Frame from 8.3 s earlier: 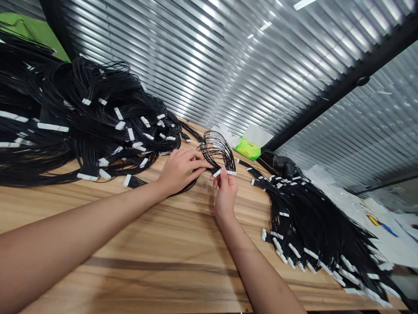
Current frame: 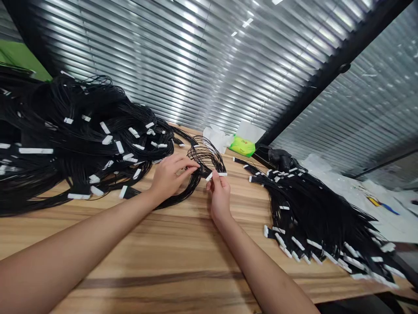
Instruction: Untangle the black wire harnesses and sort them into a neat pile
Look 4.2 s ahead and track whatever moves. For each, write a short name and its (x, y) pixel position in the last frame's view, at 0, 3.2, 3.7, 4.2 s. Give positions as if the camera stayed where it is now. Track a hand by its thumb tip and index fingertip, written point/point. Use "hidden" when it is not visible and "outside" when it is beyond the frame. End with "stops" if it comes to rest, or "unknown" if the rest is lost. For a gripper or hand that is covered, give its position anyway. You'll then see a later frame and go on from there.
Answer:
black wire harness with white connectors: (202, 164) (175, 181) (173, 183) (180, 180)
left hand: (196, 168)/(198, 166) (194, 181)/(195, 171) unknown
right hand: (215, 169)/(210, 179) (198, 176)/(192, 182) (197, 177)/(191, 184) (201, 175)/(195, 183)

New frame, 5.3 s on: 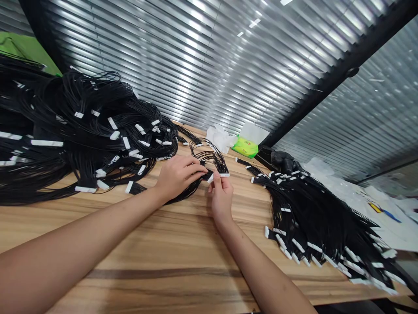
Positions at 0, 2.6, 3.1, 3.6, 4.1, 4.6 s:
black wire harness with white connectors: (205, 164) (181, 177) (177, 181) (198, 169) (207, 165) (205, 166)
left hand: (203, 172)/(204, 171) (195, 178)/(197, 173) (195, 182)/(199, 177) (202, 171)/(204, 169) stops
right hand: (216, 170)/(212, 181) (206, 175)/(201, 179) (202, 176)/(195, 180) (219, 169)/(214, 175) (222, 167)/(216, 178) (214, 169)/(211, 181)

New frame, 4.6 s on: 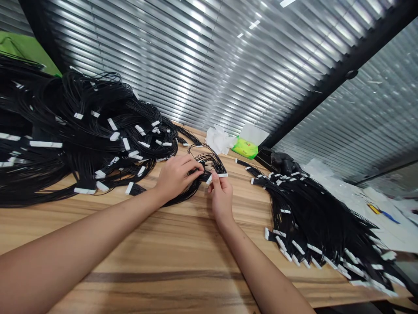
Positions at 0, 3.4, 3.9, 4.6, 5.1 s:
black wire harness with white connectors: (205, 167) (181, 180) (178, 180) (192, 173) (209, 165)
left hand: (202, 170)/(201, 170) (201, 172)/(198, 173) (195, 176)/(193, 168) (196, 162)/(201, 166) (198, 171)/(196, 177)
right hand: (214, 171)/(211, 183) (204, 177)/(197, 182) (200, 179)/(193, 187) (212, 172)/(204, 177) (227, 167)/(219, 179)

